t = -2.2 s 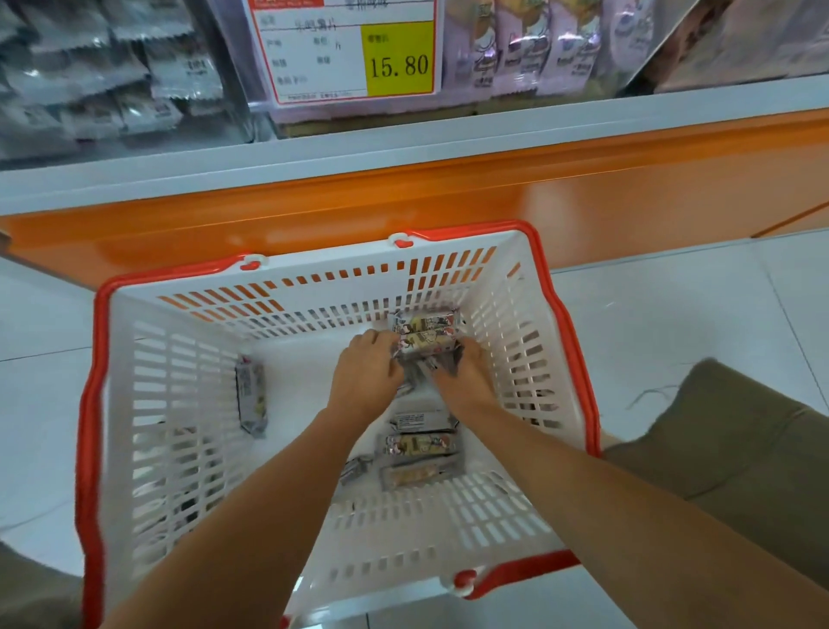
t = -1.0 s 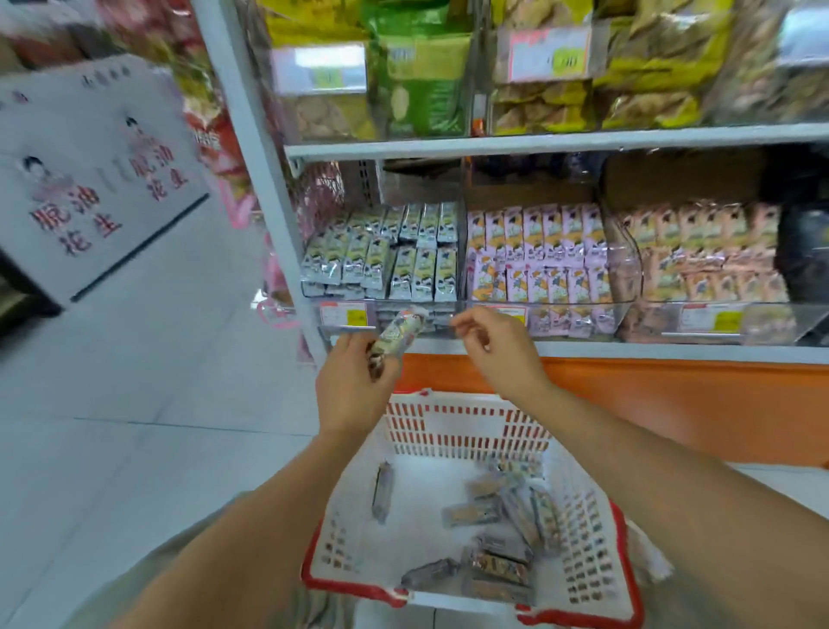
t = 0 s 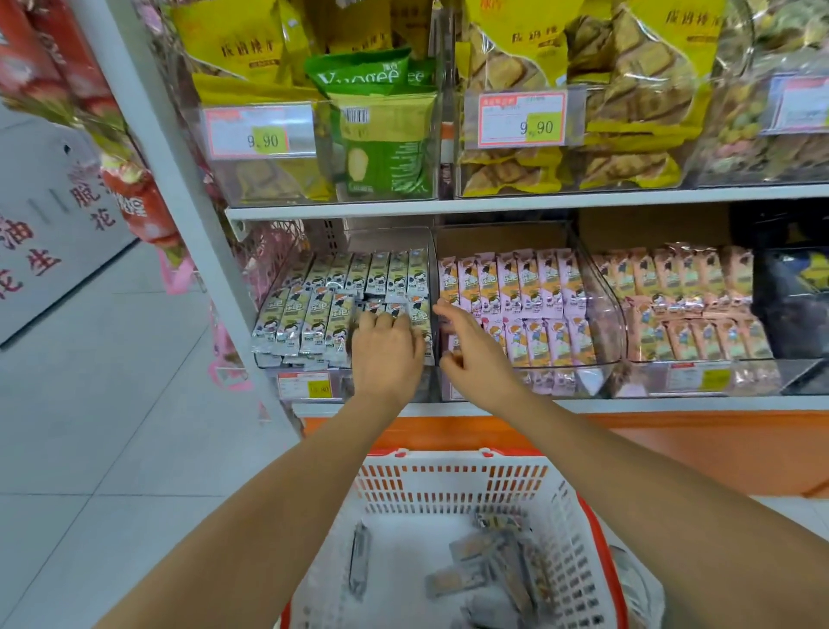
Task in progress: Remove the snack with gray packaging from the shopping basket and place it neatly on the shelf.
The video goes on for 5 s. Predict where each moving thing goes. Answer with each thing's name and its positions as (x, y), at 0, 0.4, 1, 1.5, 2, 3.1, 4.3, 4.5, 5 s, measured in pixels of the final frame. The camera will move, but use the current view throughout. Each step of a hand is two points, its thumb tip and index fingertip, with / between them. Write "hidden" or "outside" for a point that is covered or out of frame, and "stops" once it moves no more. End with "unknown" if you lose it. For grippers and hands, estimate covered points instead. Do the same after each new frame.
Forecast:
gray snack packet: (536, 573) (536, 573) (536, 573) (536, 573) (536, 564) (461, 482) (393, 318) (394, 323) (397, 316)
left hand: (413, 322)/(401, 321) (423, 340)/(401, 303) (434, 375)/(436, 351) (511, 552)/(516, 541) (535, 590)/(538, 555) (462, 514)/(467, 488) (413, 346)/(386, 301) (413, 356)/(385, 303) (398, 331)/(394, 293)
right hand: (443, 352)/(434, 305) (438, 359)/(434, 307) (508, 366)/(489, 355) (572, 500)/(571, 463) (570, 514)/(571, 474) (552, 510)/(549, 468) (413, 348)/(412, 310) stops

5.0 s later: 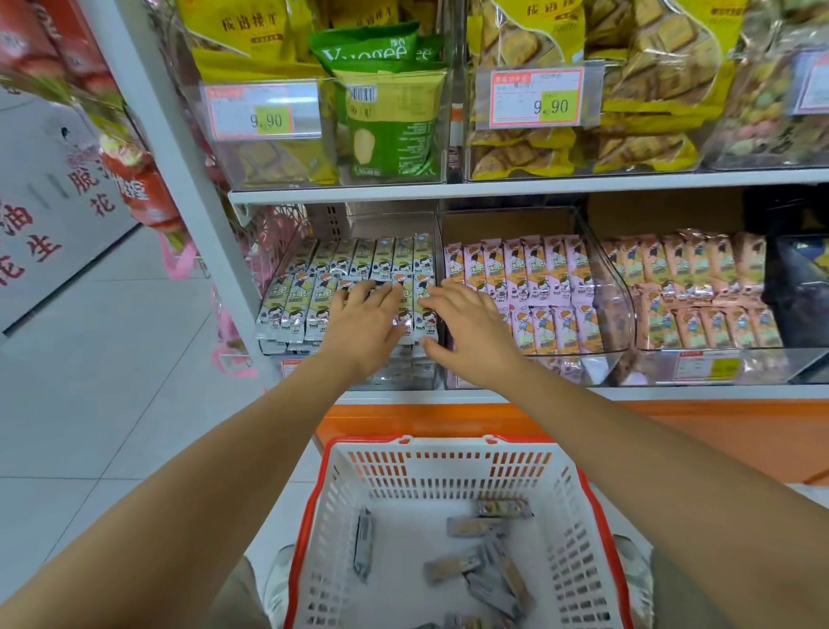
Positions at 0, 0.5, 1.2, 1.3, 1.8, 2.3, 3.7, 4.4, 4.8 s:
gray snack packet: (503, 507) (503, 507) (503, 507) (503, 507) (516, 510) (504, 504) (349, 296) (339, 306) (340, 310)
left hand: (404, 318)/(399, 279) (443, 387)/(448, 373) (512, 554)/(512, 526) (515, 542)/(517, 514) (512, 546)/(516, 526) (492, 551)/(506, 523) (390, 312)/(371, 284) (369, 330)/(359, 293) (408, 393)/(418, 362)
right hand: (420, 335)/(420, 296) (505, 361)/(497, 370) (569, 513)/(570, 472) (568, 514)/(571, 473) (563, 515)/(570, 473) (563, 516)/(570, 469) (394, 336)/(398, 282) (380, 334)/(380, 277) (468, 366)/(451, 345)

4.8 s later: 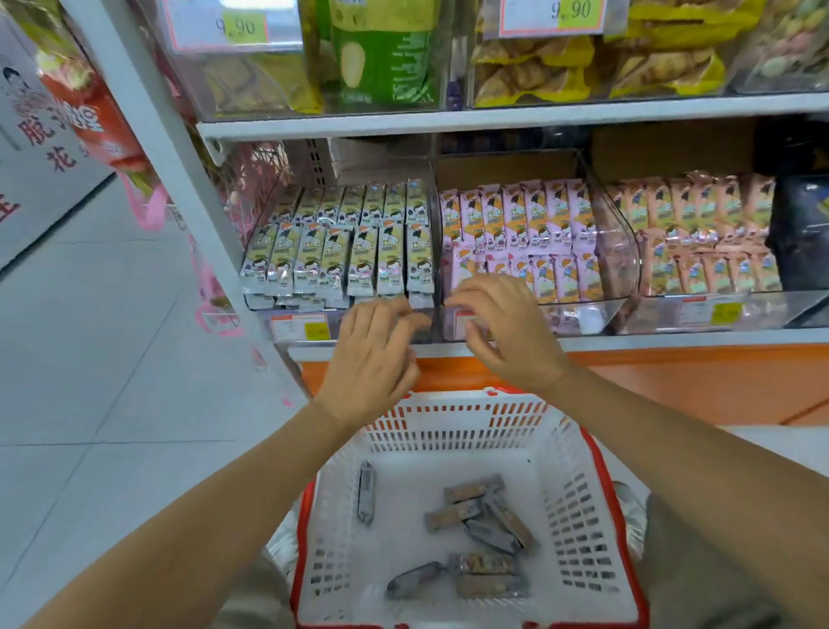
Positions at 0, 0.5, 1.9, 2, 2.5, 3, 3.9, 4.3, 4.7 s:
gray snack packet: (512, 521) (512, 521) (474, 403) (469, 391) (385, 264) (410, 209) (419, 195) stops
left hand: (408, 346)/(418, 315) (500, 519)/(510, 499) (447, 396)/(453, 406) (444, 395)/(444, 401) (394, 272)/(384, 292) (409, 201)/(396, 227) (420, 211)/(413, 184) (431, 276)/(444, 255) (507, 492)/(519, 489)
right hand: (470, 317)/(452, 297) (553, 445)/(559, 401) (498, 414)/(489, 384) (493, 397)/(481, 368) (443, 263)/(439, 216) (422, 263)/(424, 218) (423, 270)/(429, 221) (506, 285)/(489, 281) (577, 442)/(569, 411)

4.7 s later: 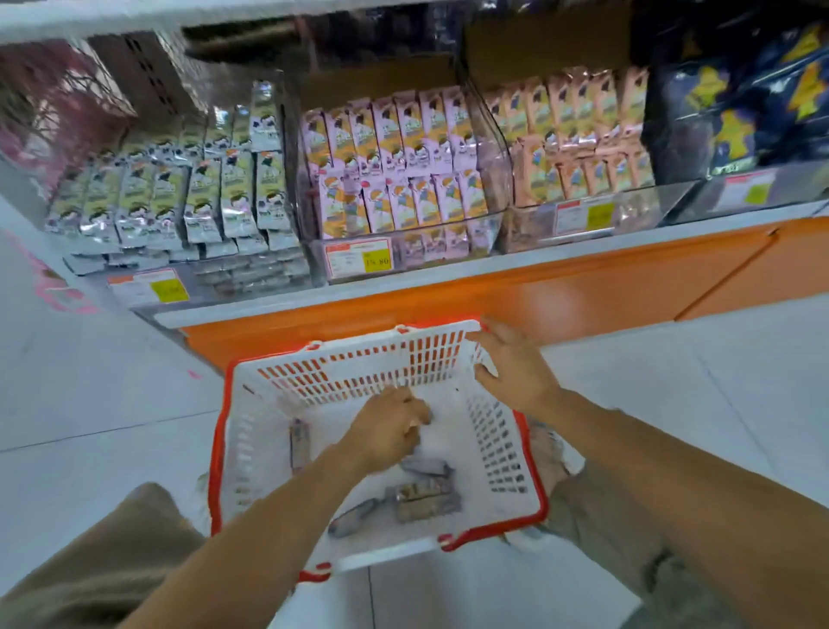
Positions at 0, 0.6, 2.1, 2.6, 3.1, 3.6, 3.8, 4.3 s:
gray snack packet: (426, 466) (434, 466) (251, 197) (237, 155) (269, 173) (259, 169) stops
gray snack packet: (386, 455) (386, 455) (386, 455) (386, 455) (386, 455) (386, 455) (386, 455) (407, 438)
left hand: (415, 423)/(427, 418) (421, 475)/(426, 467) (259, 221)/(232, 192) (185, 140)/(154, 120) (227, 191)/(247, 161) (199, 205)/(221, 167) (308, 307)/(324, 291) (405, 446)/(411, 429)
right hand: (478, 364)/(470, 336) (485, 396)/(477, 361) (302, 175)/(291, 148) (253, 167)/(257, 130) (241, 184)/(264, 163) (282, 183)/(276, 175) (373, 267)/(364, 273) (464, 370)/(462, 330)

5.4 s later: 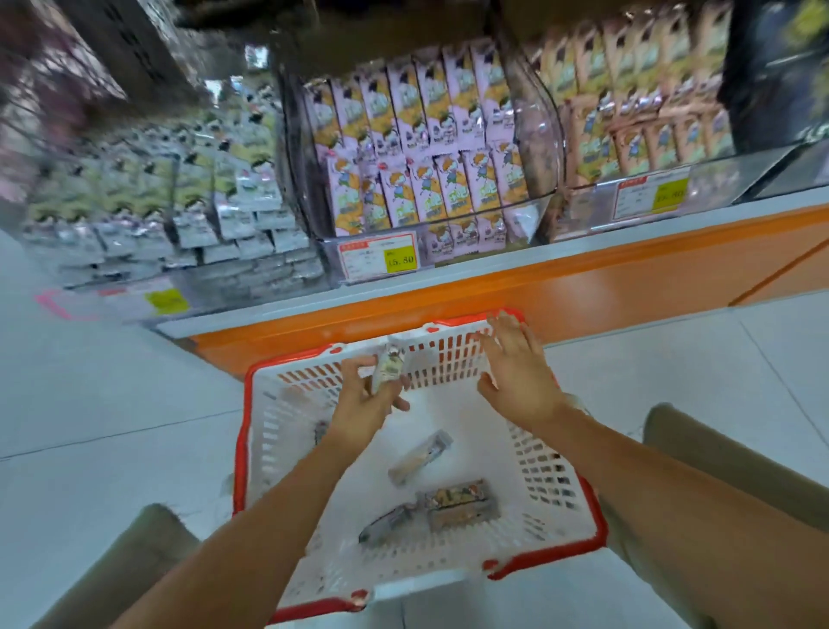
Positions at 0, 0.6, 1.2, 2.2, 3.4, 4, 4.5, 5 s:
gray snack packet: (389, 368) (272, 349) (117, 163) (217, 145) hidden hidden (226, 150) (226, 150)
gray snack packet: (420, 458) (420, 458) (420, 458) (420, 458) (431, 449) (415, 435) (369, 392) (203, 314)
left hand: (396, 379)/(378, 365) (287, 400)/(270, 343) (130, 177)/(142, 200) (152, 144)/(170, 113) (416, 485)/(427, 468) (417, 437)/(410, 434) (358, 411)/(352, 385) (188, 305)/(194, 307)
right hand: (481, 369)/(474, 325) (323, 354)/(258, 279) (169, 233)/(160, 149) (277, 206)/(260, 128) (467, 483)/(460, 463) (429, 422)/(434, 409) (384, 381)/(391, 373) (245, 346)/(275, 344)

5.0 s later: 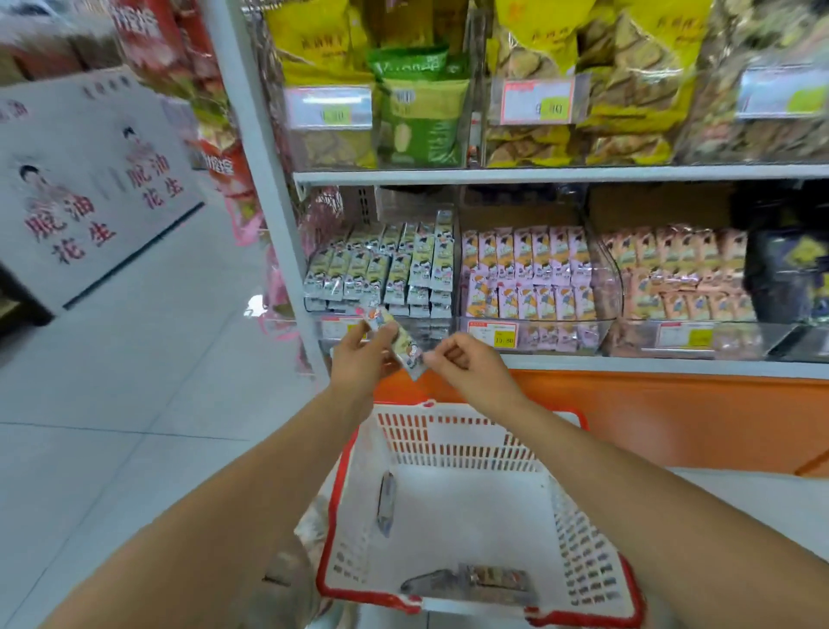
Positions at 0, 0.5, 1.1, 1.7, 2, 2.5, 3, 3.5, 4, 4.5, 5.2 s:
gray snack packet: (394, 337) (391, 263) (403, 260) (401, 256) (401, 256) hidden hidden hidden hidden hidden hidden
gray snack packet: (429, 584) (429, 584) (429, 584) (429, 584) (429, 584) (437, 577) (435, 538) (444, 520) (450, 514) (449, 517) (454, 504)
gray snack packet: (495, 577) (495, 577) (495, 577) (495, 577) (495, 577) (481, 577) (487, 544) (479, 524) (485, 521) (485, 521) (478, 503)
gray snack packet: (499, 595) (499, 595) (499, 595) (499, 595) (499, 595) (499, 595) (499, 595) (499, 595) (489, 587) (505, 545) (497, 554)
left hand: (395, 328)/(389, 332) (396, 237)/(374, 241) (394, 239)/(396, 240) (405, 387)/(410, 379) (430, 526)/(434, 521) (428, 588)/(427, 569) (433, 531)/(432, 531) (432, 518)/(428, 505) (445, 537)/(440, 519) (442, 528)/(436, 508) (461, 525)/(452, 495)
right hand: (423, 354)/(433, 361) (416, 279)/(419, 237) (413, 285)/(420, 247) (434, 366)/(428, 359) (481, 506)/(477, 494) (503, 585)/(502, 567) (505, 546)/(503, 533) (498, 507)/(491, 492) (498, 575)/(543, 561) (506, 538)/(521, 523) (471, 497)/(486, 480)

